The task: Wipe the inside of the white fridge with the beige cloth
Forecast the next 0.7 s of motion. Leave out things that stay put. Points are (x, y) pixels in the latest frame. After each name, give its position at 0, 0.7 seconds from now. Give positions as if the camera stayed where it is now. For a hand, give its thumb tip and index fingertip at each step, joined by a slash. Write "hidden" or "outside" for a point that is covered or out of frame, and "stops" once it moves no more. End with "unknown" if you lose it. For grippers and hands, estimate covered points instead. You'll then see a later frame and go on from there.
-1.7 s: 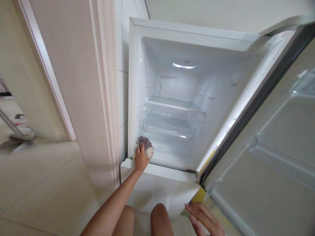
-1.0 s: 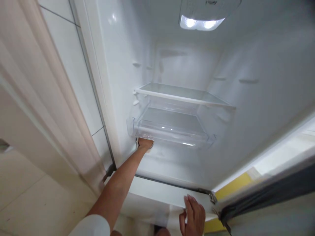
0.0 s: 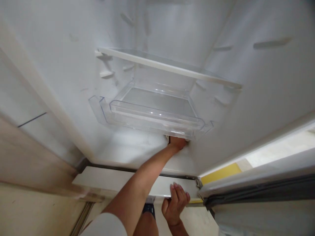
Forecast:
beige and gray patterned cloth: (174, 139) (133, 134)
left hand: (187, 139)/(186, 133) (131, 131)/(132, 127)

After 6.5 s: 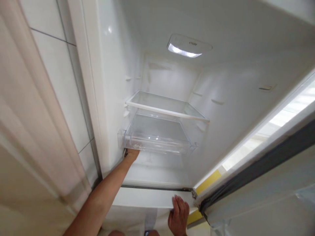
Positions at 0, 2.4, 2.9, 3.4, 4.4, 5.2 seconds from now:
beige and gray patterned cloth: hidden hidden hidden hidden (125, 179) (199, 207)

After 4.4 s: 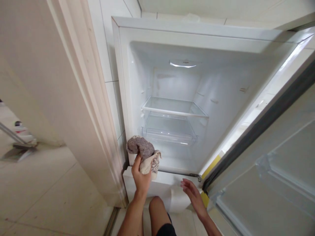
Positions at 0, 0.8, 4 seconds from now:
beige and gray patterned cloth: (145, 154) (190, 170) hidden
left hand: (150, 158)/(144, 153) (200, 210)/(197, 178) (141, 128)/(119, 124)
right hand: (184, 187)/(181, 181) (197, 177)/(200, 169) unknown

